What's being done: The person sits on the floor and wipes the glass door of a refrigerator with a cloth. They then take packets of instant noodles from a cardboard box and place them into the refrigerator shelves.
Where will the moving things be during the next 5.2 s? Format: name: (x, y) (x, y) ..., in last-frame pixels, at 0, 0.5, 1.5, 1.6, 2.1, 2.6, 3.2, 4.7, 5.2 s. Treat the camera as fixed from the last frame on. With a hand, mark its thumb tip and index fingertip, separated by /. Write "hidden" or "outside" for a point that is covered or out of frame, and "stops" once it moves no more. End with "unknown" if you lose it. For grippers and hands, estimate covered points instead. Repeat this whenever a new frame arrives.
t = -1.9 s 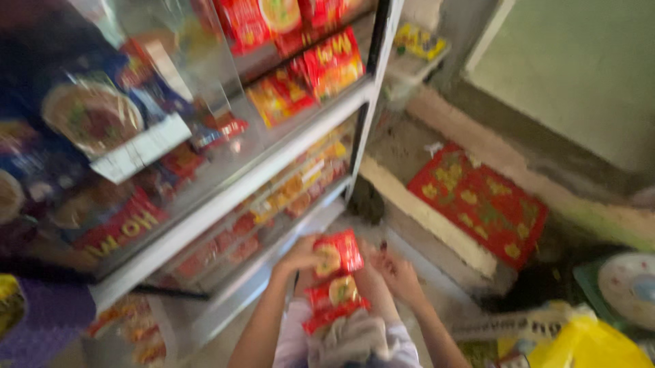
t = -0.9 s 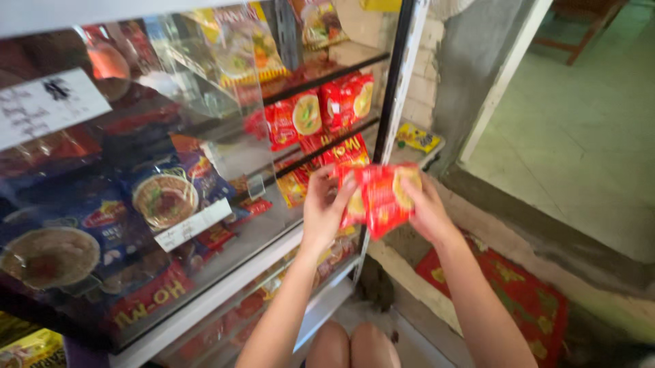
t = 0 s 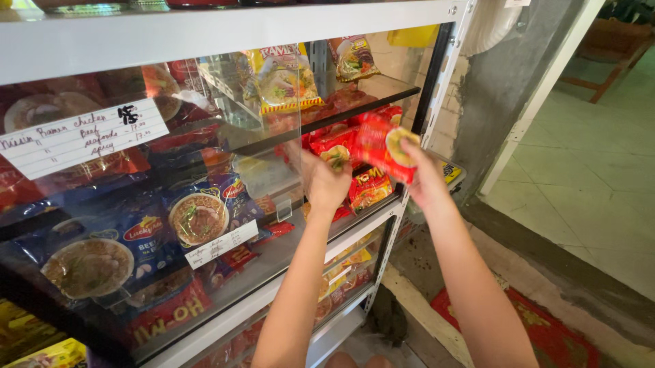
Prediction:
red noodle packet: (389, 146) (376, 130) (384, 140) stops
red noodle packet: outside outside outside outside outside outside (403, 169) (334, 155) (334, 155)
sliding glass door with large price label: (164, 199) (164, 199) (164, 199) (164, 199) (164, 199) (164, 199) (164, 199) (164, 199) (188, 183)
left hand: (344, 160)/(287, 139) (344, 155)/(285, 137) (345, 149)/(285, 142) (345, 148)/(285, 142) (353, 159)/(282, 145) (347, 165)/(332, 168) (355, 160)/(285, 140) (372, 232)/(343, 196) (371, 296)/(347, 259)
right hand: (407, 144)/(401, 142) (385, 104)/(393, 106) (363, 193)/(373, 175) (367, 203)/(376, 187) (389, 214)/(396, 199) outside (417, 174)/(414, 161) (304, 206)/(320, 190) (287, 219)/(279, 219)

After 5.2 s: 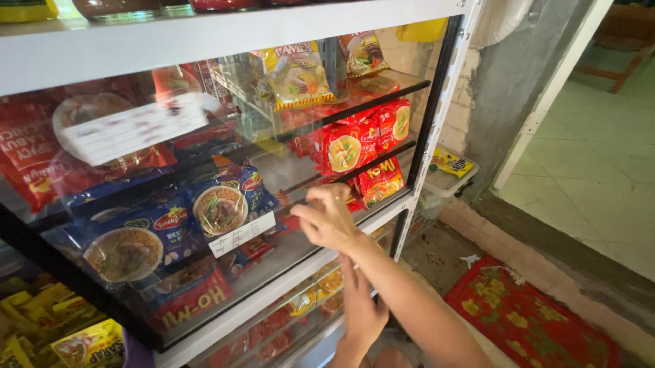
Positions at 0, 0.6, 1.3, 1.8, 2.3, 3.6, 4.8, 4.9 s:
white cleaning cloth: hidden hidden hidden (341, 70) (392, 156) (222, 217) (476, 85) (466, 99)
sliding glass door with large price label: (210, 179) (359, 136) (371, 142) stops
left hand: (386, 287)/(361, 251) (278, 333)/(272, 320) (298, 325)/(292, 316) (282, 336)/(278, 332) (271, 330)/(271, 335) outside (453, 254)/(456, 234) (447, 274)/(447, 253)
right hand: (302, 213)/(294, 212) (401, 157)/(409, 142) (372, 351)/(361, 332) (374, 100)/(366, 73) (396, 159)/(413, 140) (298, 198)/(279, 190) (406, 153)/(394, 136) (409, 148)/(402, 131)

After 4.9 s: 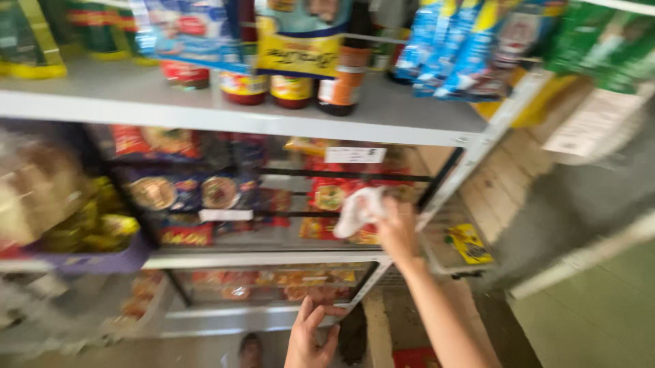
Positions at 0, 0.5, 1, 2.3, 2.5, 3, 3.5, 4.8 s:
white cleaning cloth: (359, 211) (351, 206) (345, 294) (275, 321) (321, 321) (336, 310) (330, 306) (317, 313)
sliding glass door with narrow price label: (317, 281) (317, 281) (324, 273) (228, 278) stops
yellow noodle packet: hidden hidden (306, 273) (306, 273) (306, 273) (313, 273) (310, 323) (315, 340)
left hand: (334, 329)/(340, 313) (297, 358)/(301, 340) (282, 308)/(282, 302) (272, 327)/(267, 316) (288, 321)/(289, 314) (313, 275)/(295, 264) (313, 327)/(310, 321) (304, 321)/(304, 318)
right hand: (377, 214)/(375, 198) (361, 215)/(350, 197) (350, 288)/(356, 273) (288, 317)/(282, 302) (328, 313)/(326, 303) (345, 311)/(345, 300) (321, 324)/(320, 313) (328, 336)/(329, 322)

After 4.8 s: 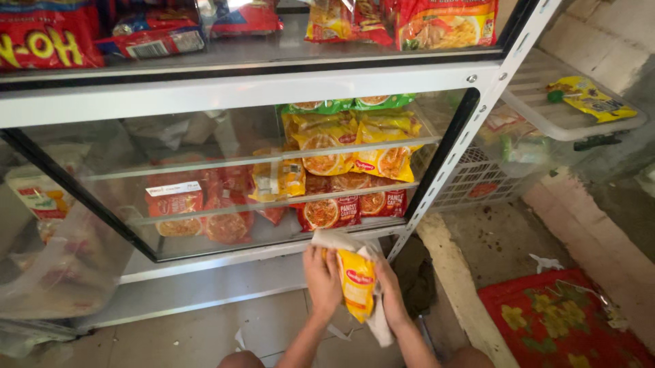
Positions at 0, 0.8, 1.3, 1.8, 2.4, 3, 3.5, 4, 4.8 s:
white cleaning cloth: (353, 245) (383, 310) (345, 312) (308, 302) (259, 182) (258, 252) (366, 205) (368, 188) (351, 244)
yellow noodle packet: (356, 283) (348, 266) (298, 268) (241, 274) (212, 262) (109, 361) (134, 344) stops
yellow noodle packet: (277, 178) (277, 178) (277, 178) (277, 178) (277, 178) (277, 178) (274, 162) (289, 162) (314, 233)
brown paper bag: hidden hidden outside (245, 330) stops
left hand: (334, 254)/(333, 249) outside (198, 330)/(180, 346) (206, 259)/(225, 258) (197, 263)/(214, 262) (96, 306)/(91, 314) (296, 175)/(292, 165) (330, 153)/(330, 138) (266, 219)/(267, 223)
right hand: (376, 276)/(373, 256) (371, 259)/(366, 256) (321, 260)/(317, 261) (276, 247)/(271, 247) (266, 205)/(276, 189) (268, 255)/(263, 255) (391, 190)/(382, 180) (368, 188)/(368, 175) (350, 220)/(328, 219)

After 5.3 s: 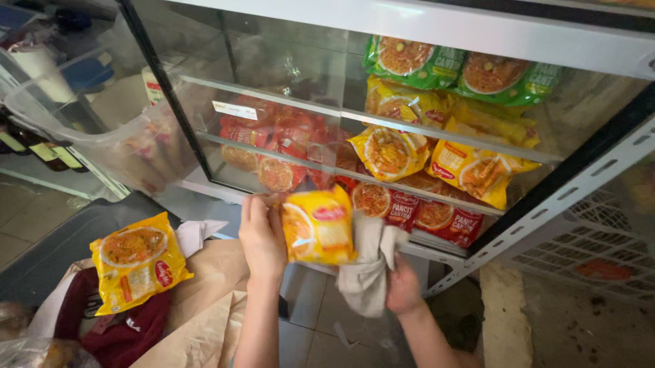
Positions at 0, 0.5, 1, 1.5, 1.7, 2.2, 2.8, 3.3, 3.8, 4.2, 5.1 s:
white cleaning cloth: (368, 266) (402, 236) (387, 218) (416, 227) (424, 229) (415, 224) (372, 215) (373, 247) (399, 226) (465, 237) (370, 216)
yellow noodle packet: (317, 226) (337, 243) (235, 239) (168, 271) stops
yellow noodle packet: (389, 152) (389, 152) (389, 152) (389, 152) (380, 160) (372, 265) (376, 261) (145, 213) (115, 310) stops
yellow noodle packet: (479, 169) (479, 169) (479, 169) (479, 169) (479, 169) (479, 169) (479, 169) (479, 169) (479, 169) (462, 168) (364, 269)
left hand: (282, 211)/(284, 201) (338, 255)/(315, 231) (232, 279)/(227, 245) (366, 201)/(347, 172) (375, 153)/(343, 143) (363, 262)/(348, 242) (347, 239)/(341, 231) (147, 237)/(139, 216) (314, 247)/(302, 217) (462, 175)/(436, 150) (335, 233)/(331, 230)
right hand: (387, 254)/(358, 243) (395, 238)/(404, 234) (378, 239)/(373, 236) (405, 242)/(422, 230) (409, 242)/(423, 235) (381, 241)/(400, 221) (388, 246)/(367, 233) (413, 240)/(385, 224) (398, 225)/(429, 207) (457, 242)/(469, 221) (407, 232)/(374, 214)

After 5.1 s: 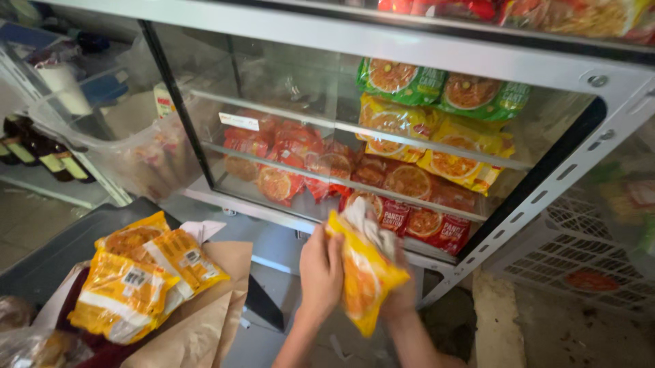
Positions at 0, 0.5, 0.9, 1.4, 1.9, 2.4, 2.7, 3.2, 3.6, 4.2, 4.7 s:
white cleaning cloth: (368, 225) (342, 211) (346, 244) (366, 243) (438, 200) (438, 193) (402, 199) (319, 217) (351, 261) (356, 257) (388, 240)
yellow noodle packet: (363, 274) (336, 259) (137, 269) (91, 301) stops
yellow noodle packet: (395, 129) (395, 129) (395, 129) (395, 129) (397, 136) (386, 166) (371, 210) (353, 258) (297, 236) (99, 270) (120, 237)
left hand: (336, 240)/(331, 238) (305, 219)/(299, 213) (100, 241)/(79, 229) (348, 287)/(331, 224) (399, 170)/(402, 150) (384, 183)/(373, 165) (363, 228)/(359, 213) (325, 240)/(326, 228) (260, 218)/(262, 204) (60, 285)/(0, 291) (206, 229)/(181, 206)
right hand: (402, 240)/(372, 223) (367, 235)/(337, 218) (376, 224)/(366, 208) (364, 249)/(375, 222) (445, 208)/(466, 187) (429, 216)/(438, 191) (393, 220)/(391, 196) (356, 238)/(338, 238) (351, 260)/(350, 231) (347, 244)/(354, 234) (384, 224)/(392, 217)

